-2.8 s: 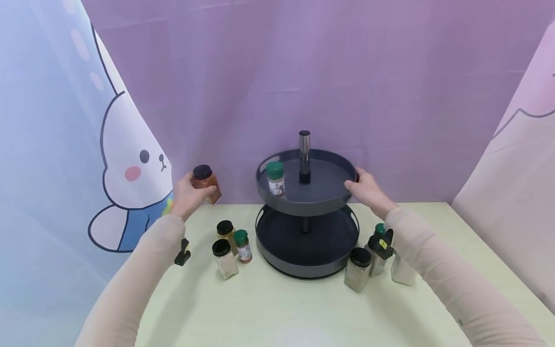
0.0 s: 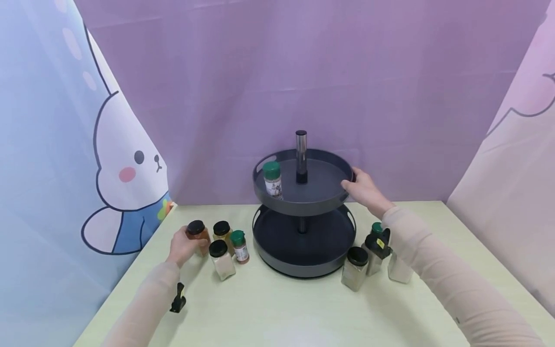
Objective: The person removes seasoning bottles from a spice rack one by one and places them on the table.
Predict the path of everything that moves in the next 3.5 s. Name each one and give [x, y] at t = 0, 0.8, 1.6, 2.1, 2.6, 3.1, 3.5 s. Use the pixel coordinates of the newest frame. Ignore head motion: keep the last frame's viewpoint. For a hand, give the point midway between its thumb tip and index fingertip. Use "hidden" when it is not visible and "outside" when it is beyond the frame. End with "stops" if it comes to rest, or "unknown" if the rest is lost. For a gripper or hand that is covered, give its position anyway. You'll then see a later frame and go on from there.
left hand: [198, 237] [198, 238] [196, 229] [193, 213] [206, 185] [233, 170] [251, 171]

